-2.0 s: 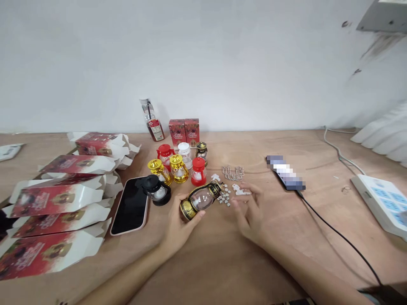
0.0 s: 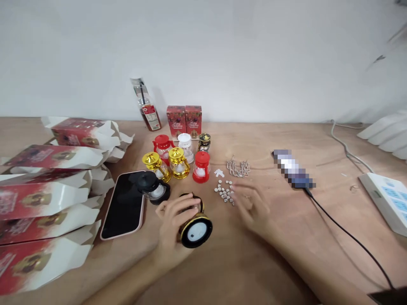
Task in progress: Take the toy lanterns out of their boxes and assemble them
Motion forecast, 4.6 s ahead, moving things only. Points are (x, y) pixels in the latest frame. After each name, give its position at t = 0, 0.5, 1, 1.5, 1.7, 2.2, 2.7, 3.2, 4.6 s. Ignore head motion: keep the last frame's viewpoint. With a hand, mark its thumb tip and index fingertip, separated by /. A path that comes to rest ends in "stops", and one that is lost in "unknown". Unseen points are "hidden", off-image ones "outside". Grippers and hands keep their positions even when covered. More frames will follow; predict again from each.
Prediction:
black and gold toy lantern: (193, 223) (202, 228) (204, 228) (202, 225) (203, 224) (200, 221) stops
left hand: (199, 224)/(198, 213) (204, 225)/(214, 213) (208, 229)/(217, 213) (203, 223)/(210, 208) (203, 223)/(209, 208) (205, 222)/(206, 199) (206, 226)/(207, 204) (203, 223)/(208, 201) (205, 223)/(208, 204)
right hand: (236, 195)/(232, 189) (221, 230)/(214, 230) (221, 229)/(214, 232) (227, 170)/(226, 170) (226, 181)/(223, 175) (218, 225)/(209, 226) (222, 231)/(212, 224) (217, 220)/(216, 226) (217, 219)/(213, 218)

